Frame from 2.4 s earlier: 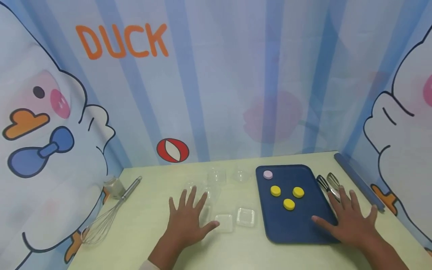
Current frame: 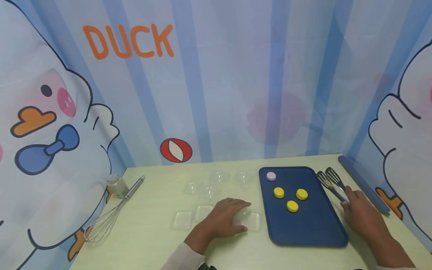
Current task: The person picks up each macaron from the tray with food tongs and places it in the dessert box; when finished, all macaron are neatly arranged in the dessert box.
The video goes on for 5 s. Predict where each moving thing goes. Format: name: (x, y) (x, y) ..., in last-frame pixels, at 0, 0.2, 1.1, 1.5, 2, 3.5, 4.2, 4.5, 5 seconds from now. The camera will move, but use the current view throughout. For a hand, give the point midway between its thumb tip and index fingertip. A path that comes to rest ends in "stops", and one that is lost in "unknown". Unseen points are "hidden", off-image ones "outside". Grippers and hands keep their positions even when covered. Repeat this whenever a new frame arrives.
metal food tongs: (348, 201) (345, 203) (335, 207) (333, 208) (332, 207) (308, 207) (283, 217) (280, 218) (276, 220)
yellow macaron: (302, 194) (302, 194) (302, 194) (302, 194) (302, 194) (281, 194) (257, 211) (254, 213) (252, 217)
right hand: (335, 190) (329, 190) (317, 197) (316, 198) (316, 198) (295, 200) (272, 212) (269, 213) (266, 215)

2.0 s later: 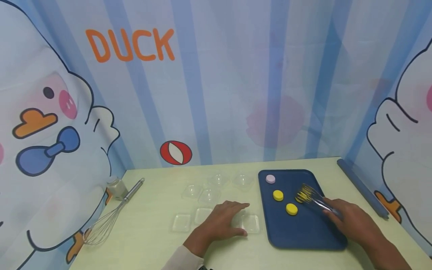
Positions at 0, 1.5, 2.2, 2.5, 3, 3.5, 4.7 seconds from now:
metal food tongs: (331, 210) (307, 209) (282, 219) (279, 220) (276, 222) (275, 223) (292, 214)
yellow macaron: (302, 197) (280, 197) (256, 213) (253, 216) (251, 220) stops
left hand: (245, 212) (244, 212) (244, 210) (244, 210) (243, 209) (243, 209) (225, 214)
right hand: (315, 201) (294, 203) (272, 214) (268, 216) (265, 217) (264, 218) (278, 205)

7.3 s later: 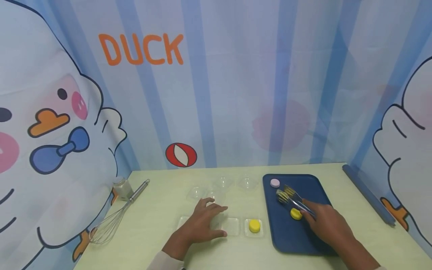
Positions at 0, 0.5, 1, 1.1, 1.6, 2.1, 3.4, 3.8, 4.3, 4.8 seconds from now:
metal food tongs: (306, 208) (303, 207) (291, 210) (289, 210) (272, 217) (261, 222) (253, 227) (253, 227) (262, 220) (283, 219)
yellow macaron: (283, 197) (282, 194) (269, 196) (266, 197) (249, 206) (237, 213) (230, 222) stops
left hand: (226, 214) (225, 214) (225, 214) (225, 214) (226, 214) (226, 213) (225, 211) (226, 211) (226, 211) (214, 210)
right hand: (295, 201) (291, 201) (279, 203) (277, 204) (263, 210) (253, 214) (244, 221) (245, 220) (253, 214) (271, 211)

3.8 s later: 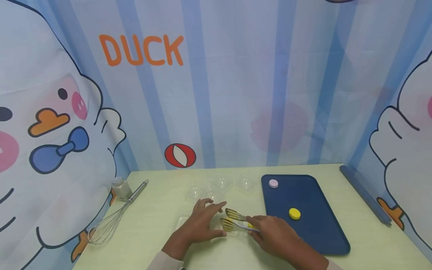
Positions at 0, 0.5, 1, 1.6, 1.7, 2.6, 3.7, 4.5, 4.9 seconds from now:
metal food tongs: (252, 227) (261, 220) (282, 218) (298, 215) (301, 214) (319, 220) (315, 217) (288, 207) (274, 206)
yellow macaron: (294, 214) (294, 214) (294, 214) (294, 214) (294, 214) (294, 214) (293, 208) (264, 198) (251, 196)
left hand: (225, 211) (225, 211) (213, 210) (203, 209) (204, 208) (204, 208) (205, 210) stops
right hand: (244, 220) (252, 214) (270, 211) (286, 209) (289, 208) (305, 213) (303, 210) (276, 201) (263, 199)

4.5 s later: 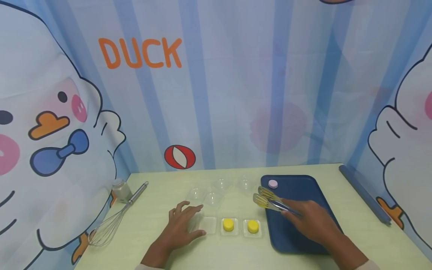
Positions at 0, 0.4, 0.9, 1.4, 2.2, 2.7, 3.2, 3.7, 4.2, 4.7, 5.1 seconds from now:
metal food tongs: (288, 207) (273, 206) (254, 209) (237, 217) (229, 222) (228, 222) (237, 215) (255, 206) (283, 190) (292, 188) (292, 189)
yellow macaron: (263, 198) (250, 197) (231, 202) (216, 212) (208, 221) stops
left hand: (205, 212) (205, 212) (205, 212) (205, 211) (205, 210) (205, 210) (194, 214) (188, 216) (188, 214) stops
right hand: (275, 201) (262, 200) (245, 204) (231, 210) (222, 216) (222, 216) (230, 208) (245, 199) (271, 183) (280, 181) (281, 182)

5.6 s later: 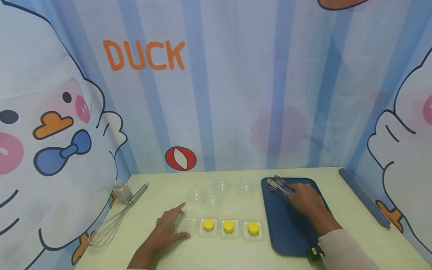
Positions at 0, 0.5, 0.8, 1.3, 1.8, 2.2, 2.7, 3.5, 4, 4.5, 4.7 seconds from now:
metal food tongs: (292, 193) (294, 193) (295, 193) (280, 193) (261, 197) (243, 205) (222, 214) (208, 221) stops
pink macaron: (273, 186) (273, 185) (275, 183) (260, 181) (240, 187) (220, 195) (201, 206) (187, 217) (186, 219) (185, 221) (186, 223)
right hand: (282, 186) (283, 186) (283, 186) (268, 186) (251, 191) (233, 197) (216, 206) (203, 215) stops

